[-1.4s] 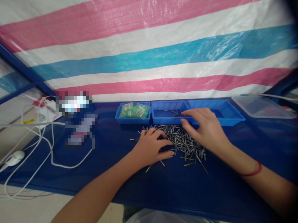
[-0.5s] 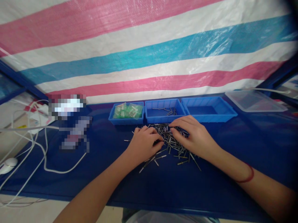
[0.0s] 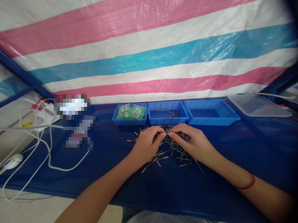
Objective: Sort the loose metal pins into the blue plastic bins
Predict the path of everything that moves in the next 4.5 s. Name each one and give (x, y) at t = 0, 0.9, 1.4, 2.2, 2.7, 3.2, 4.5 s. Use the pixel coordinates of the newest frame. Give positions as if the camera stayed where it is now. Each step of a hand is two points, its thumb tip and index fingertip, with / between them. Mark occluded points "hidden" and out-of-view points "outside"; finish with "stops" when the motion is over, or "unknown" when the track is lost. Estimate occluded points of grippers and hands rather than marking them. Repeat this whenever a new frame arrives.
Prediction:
metal pin: (167, 134) (168, 134) (175, 111) hidden hidden hidden hidden
left hand: (165, 134)/(165, 136) (171, 138)/(171, 138) (162, 134)/(164, 130) (169, 144)/(167, 143) (165, 135)/(164, 135) (169, 138)/(166, 137) (175, 155)/(169, 153)
right hand: (171, 135)/(170, 136) (172, 137)/(168, 136) (180, 116)/(178, 114) (174, 131)/(170, 128) (168, 136)/(169, 137) (170, 135)/(171, 135) (178, 128)/(173, 124)

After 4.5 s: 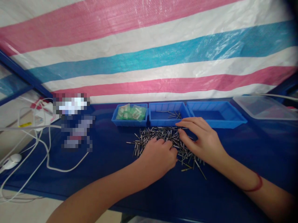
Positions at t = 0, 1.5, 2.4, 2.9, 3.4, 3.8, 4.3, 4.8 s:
left hand: (177, 159)/(170, 156) (175, 149)/(172, 147) (181, 162)/(180, 158) (182, 160)/(181, 161) (177, 153)/(178, 151) (170, 135)/(170, 134) (174, 139)/(175, 137) (174, 138)/(172, 136)
right hand: (181, 131)/(176, 126) (178, 137)/(174, 137) (177, 137)/(174, 138) (177, 137)/(174, 138) (178, 136)/(175, 137) (176, 137)/(174, 136) (177, 137)/(175, 136) (178, 137)/(173, 135)

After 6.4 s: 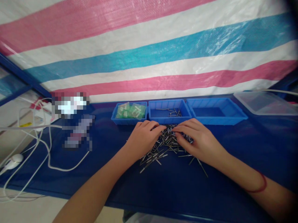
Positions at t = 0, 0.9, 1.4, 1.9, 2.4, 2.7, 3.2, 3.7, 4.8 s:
metal pin: hidden hidden (167, 133) (166, 133) (166, 121) (159, 114) hidden hidden hidden
left hand: (161, 134)/(166, 129) (159, 127)/(166, 122) (171, 136)/(172, 135) (171, 136)/(172, 135) (161, 128)/(157, 115) (157, 130)/(161, 126) (155, 148)/(153, 147) (158, 144)/(155, 145) (164, 134)/(168, 129)
right hand: (176, 134)/(171, 133) (160, 145)/(157, 145) (172, 133)/(169, 132) (171, 135)/(168, 133) (173, 123)/(170, 124) (163, 113)/(164, 112) (173, 129)/(169, 128) (170, 137)/(166, 136) (166, 142)/(164, 139)

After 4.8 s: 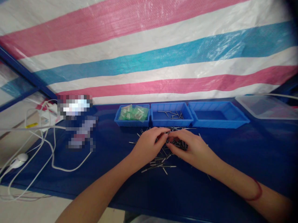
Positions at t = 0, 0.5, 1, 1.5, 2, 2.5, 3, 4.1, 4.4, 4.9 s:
left hand: (167, 136)/(171, 131) (170, 137)/(171, 130) (170, 137)/(169, 132) (169, 135)/(168, 139) (169, 137)/(170, 139) (172, 140)/(171, 141) (175, 143)/(171, 145) (167, 146)/(169, 142) (171, 150)/(171, 148) (175, 146)/(173, 145)
right hand: (170, 144)/(167, 141) (169, 143)/(166, 136) (172, 140)/(164, 136) (172, 139)/(169, 139) (172, 138)/(171, 138) (172, 137)/(171, 137) (172, 139)/(171, 140) (184, 124)/(181, 122) (182, 129)/(178, 128) (178, 135)/(174, 136)

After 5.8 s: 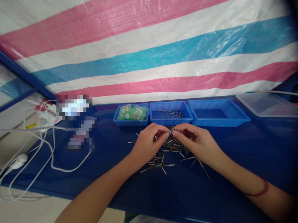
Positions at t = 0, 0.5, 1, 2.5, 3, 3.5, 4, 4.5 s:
metal pin: (170, 131) (179, 110) hidden hidden hidden hidden hidden hidden
metal pin: hidden hidden hidden hidden (170, 135) (170, 133) (173, 126) hidden
left hand: (168, 134)/(169, 134) (169, 138)/(172, 132) (170, 141)/(172, 138) (161, 142)/(159, 141) (171, 140)/(170, 136) (170, 136)/(168, 136) (165, 132)/(167, 128) (157, 140)/(158, 140)
right hand: (174, 134)/(172, 133) (181, 115)/(182, 114) (182, 124)/(179, 122) (172, 140)/(170, 141) (172, 139)/(168, 143) (172, 138)/(169, 139) (177, 127)/(176, 127) (182, 126)/(179, 121)

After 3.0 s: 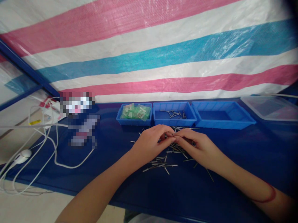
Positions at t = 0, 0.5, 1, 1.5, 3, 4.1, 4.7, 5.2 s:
metal pin: (175, 135) (174, 133) (177, 125) hidden hidden hidden hidden hidden
metal pin: hidden hidden hidden hidden (174, 134) (175, 135) (175, 135) (174, 119)
left hand: (175, 140)/(175, 136) (174, 136)/(173, 136) (169, 132)/(171, 127) (160, 139)/(161, 139) (172, 136)/(172, 135) (175, 138)/(176, 138) (176, 140)/(175, 138) (167, 131)/(165, 123)
right hand: (176, 139)/(172, 142) (176, 137)/(173, 139) (182, 127)/(181, 127) (186, 126)/(184, 121) (175, 137)/(174, 136) (178, 137)/(177, 133) (179, 136)/(175, 134) (181, 126)/(176, 125)

